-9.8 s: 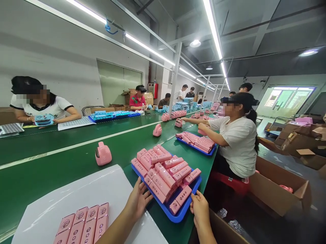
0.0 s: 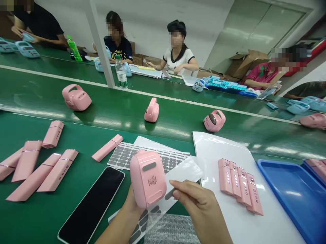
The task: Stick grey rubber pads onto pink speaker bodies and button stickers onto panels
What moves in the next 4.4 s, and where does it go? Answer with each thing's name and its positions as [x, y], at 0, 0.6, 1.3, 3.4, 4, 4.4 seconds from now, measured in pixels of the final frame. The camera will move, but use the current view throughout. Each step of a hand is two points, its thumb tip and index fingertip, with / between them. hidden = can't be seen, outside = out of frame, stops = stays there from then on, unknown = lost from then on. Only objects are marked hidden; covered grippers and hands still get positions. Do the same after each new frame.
pink speaker body: [148, 178] [143, 179] [146, 180] [205, 128] stops
pink speaker body: hidden hidden hidden [135, 178] [127, 186] hidden
partly used sheet of grey pads: [166, 193] [166, 193] [166, 193] [162, 199] [158, 192] [164, 184]
grey rubber pad: [170, 194] [156, 197] [156, 196] hidden hidden hidden
left hand: [151, 170]/[147, 180] [147, 170]/[152, 174] [146, 168]/[154, 174] [127, 158]/[132, 162] [118, 175]/[126, 175] unknown
right hand: [175, 191]/[170, 187] [162, 187]/[162, 196] [162, 187]/[160, 195] [161, 192]/[155, 188] [155, 183]/[150, 182] [159, 181]/[155, 181]

